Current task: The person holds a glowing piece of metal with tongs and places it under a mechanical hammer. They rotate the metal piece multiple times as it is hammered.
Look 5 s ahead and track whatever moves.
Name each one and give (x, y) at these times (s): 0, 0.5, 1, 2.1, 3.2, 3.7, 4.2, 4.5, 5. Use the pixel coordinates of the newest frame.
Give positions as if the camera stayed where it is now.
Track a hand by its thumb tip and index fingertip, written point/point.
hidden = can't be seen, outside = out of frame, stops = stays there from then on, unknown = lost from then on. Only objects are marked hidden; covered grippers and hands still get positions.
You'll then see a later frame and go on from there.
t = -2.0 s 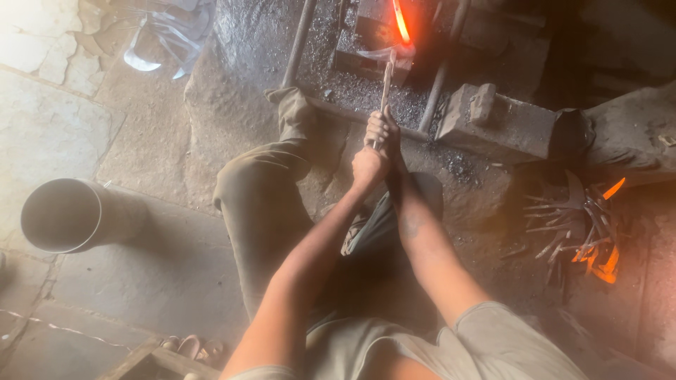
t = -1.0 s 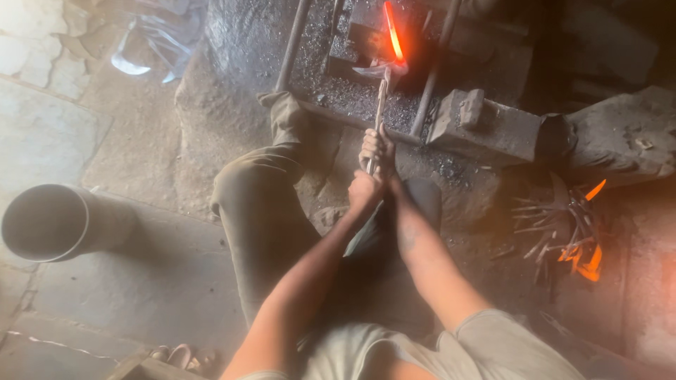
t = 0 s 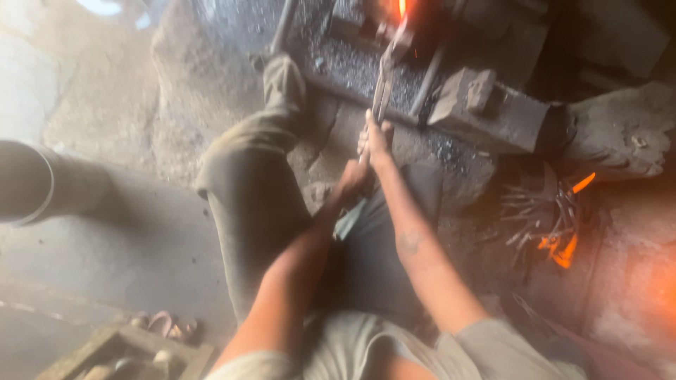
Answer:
long metal tongs: (380, 97) (380, 91) (376, 84) (385, 93) (380, 93) (372, 79) (368, 76) (375, 86) (372, 90)
left hand: (368, 145)/(368, 176) (365, 140)/(366, 172) (372, 145)/(369, 151) (372, 146)/(371, 173) (363, 147)/(364, 172) (354, 133)/(346, 146) (350, 132)/(341, 144) (361, 163)/(358, 166) (364, 140)/(362, 154)
right hand: (368, 110)/(370, 127) (367, 104)/(368, 122) (377, 96)/(372, 107) (371, 105)/(372, 124) (364, 106)/(365, 125) (366, 90)/(363, 108) (363, 88)/(357, 103) (365, 103)/(366, 120) (364, 103)/(364, 119)

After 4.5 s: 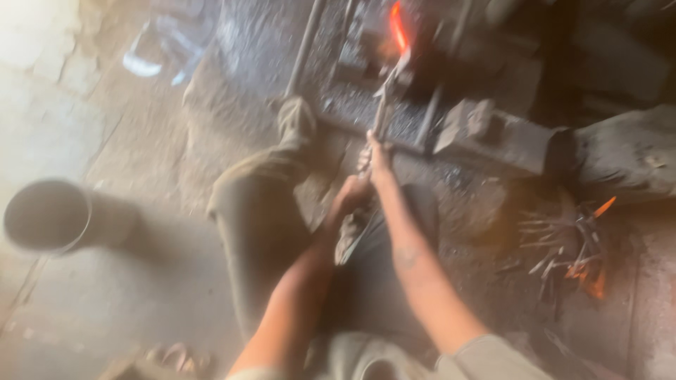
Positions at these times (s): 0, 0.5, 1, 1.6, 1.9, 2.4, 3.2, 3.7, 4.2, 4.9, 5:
sickle blade with glowing tang: (405, 50) (398, 66) (390, 61) (399, 55) (398, 57) (403, 64) (395, 50) (400, 73) (399, 50) (406, 53) (400, 51)
left hand: (371, 191)/(367, 193) (372, 168)/(371, 182) (384, 173)/(378, 175) (377, 173)/(380, 197) (375, 171)/(372, 195) (375, 172)/(373, 184) (374, 171)/(377, 199) (371, 174)/(366, 181) (378, 169)/(378, 196) stops
right hand: (370, 134)/(372, 148) (369, 133)/(370, 148) (381, 120)/(377, 133) (373, 137)/(375, 152) (373, 132)/(374, 148) (383, 128)/(375, 143) (370, 133)/(373, 149) (380, 132)/(376, 145) (375, 133)/(378, 151) stops

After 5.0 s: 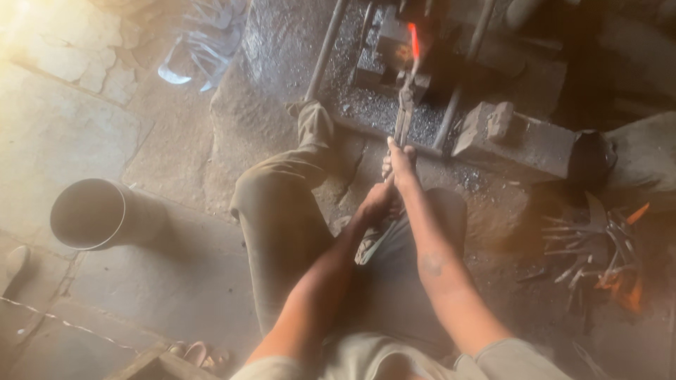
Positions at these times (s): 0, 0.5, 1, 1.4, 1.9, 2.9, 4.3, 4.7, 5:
sickle blade with glowing tang: (415, 57) (421, 74) (418, 55) (424, 64) (423, 82) (420, 78) (419, 61) (423, 75) (423, 78)
left hand: (392, 170)/(393, 195) (393, 175)/(386, 188) (392, 177)/(390, 194) (393, 177)/(390, 187) (389, 189)/(385, 205) (386, 185)/(381, 200) (401, 199)/(397, 183) (391, 177)/(384, 188) (390, 183)/(381, 195)

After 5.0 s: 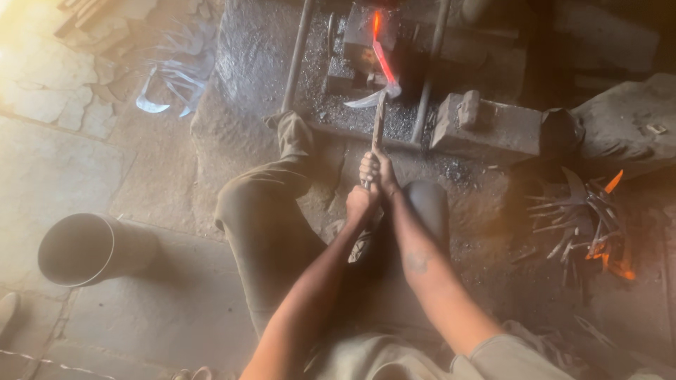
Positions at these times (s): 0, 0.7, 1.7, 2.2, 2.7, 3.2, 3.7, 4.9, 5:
sickle blade with glowing tang: (391, 80) (390, 85) (391, 81) (393, 78) (390, 69) (397, 80) (385, 69) (395, 80) (397, 93)
left hand: (375, 183)/(369, 197) (372, 182)/(368, 196) (380, 183)/(378, 204) (380, 183)/(384, 201) (381, 179)/(387, 201) (379, 189)/(375, 201) (377, 187)/(379, 210) (386, 184)/(390, 206) (383, 189)/(382, 204)
right hand: (374, 143)/(372, 157) (373, 144)/(373, 159) (370, 152)/(372, 166) (374, 147)/(375, 162) (371, 149)/(375, 161) (378, 145)/(377, 159) (369, 156)/(371, 166) (375, 155)/(378, 165) (382, 150)/(385, 164)

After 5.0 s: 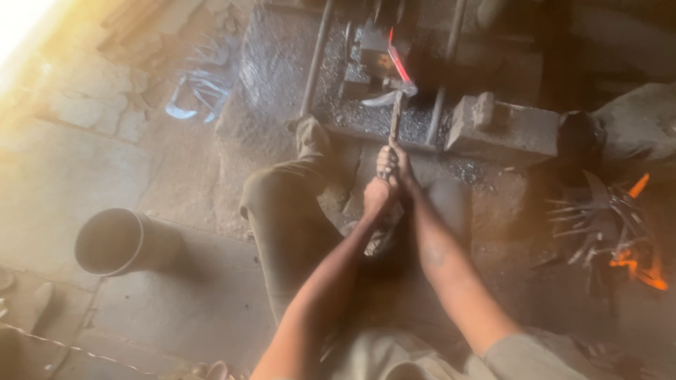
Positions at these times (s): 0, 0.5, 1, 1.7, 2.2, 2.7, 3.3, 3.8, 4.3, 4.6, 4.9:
long metal tongs: (394, 129) (399, 126) (395, 126) (391, 125) (389, 97) (387, 87) (386, 92) (385, 97) (387, 130) (382, 142) (374, 151)
sickle blade with glowing tang: (406, 79) (402, 62) (405, 64) (388, 68) (377, 39) (374, 28) (376, 35) (372, 43) (376, 74) (369, 86) (350, 94)
left hand: (391, 176)/(390, 192) (402, 173)/(401, 187) (393, 168)/(399, 190) (403, 173)/(400, 187) (404, 154)/(399, 158) (396, 136)/(397, 145) (391, 135)/(392, 144) (389, 148)/(393, 155) (395, 183)/(396, 189) (393, 191)/(397, 198) (401, 193)/(401, 200)
right hand: (390, 137)/(393, 151) (387, 140)/(392, 151) (386, 139)/(387, 151) (380, 138)/(381, 151) (380, 115)/(383, 126) (384, 109)/(385, 118) (386, 111)/(387, 119) (382, 121)/(383, 129) (384, 151)/(386, 162) (380, 165)/(381, 176) (370, 175)/(378, 185)

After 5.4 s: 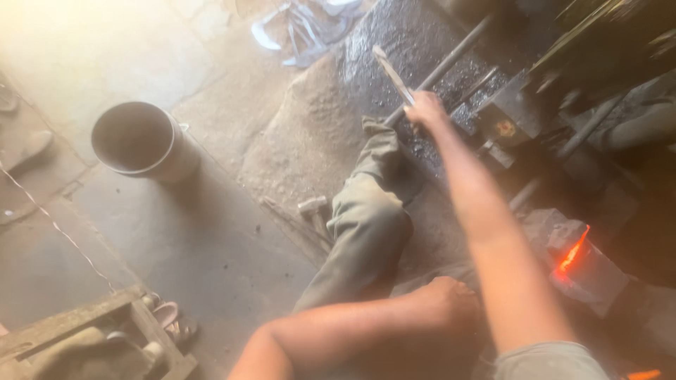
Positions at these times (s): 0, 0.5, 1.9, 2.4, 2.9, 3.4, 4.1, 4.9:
long metal tongs: (401, 87) (537, 234) (527, 285) (538, 180) (526, 160) (522, 159) (508, 160) (506, 141)
sickle blade with glowing tang: (566, 264) (566, 264) (607, 241) (613, 142) (587, 109) (588, 106) (571, 110) (583, 98)
left hand: (462, 303)/(449, 301) (449, 285)/(432, 278) (463, 299)/(447, 286) (502, 209)/(500, 243) (514, 204)/(505, 223) (510, 203)/(506, 221) (496, 208)/(495, 227) (483, 201)/(470, 195)
right hand: (411, 107)/(409, 104) (530, 254)/(529, 254) (515, 276)/(509, 290) (513, 188)/(511, 203) (511, 171)/(505, 180) (508, 168)/(505, 178) (487, 179)/(485, 184) (503, 150)/(492, 160)

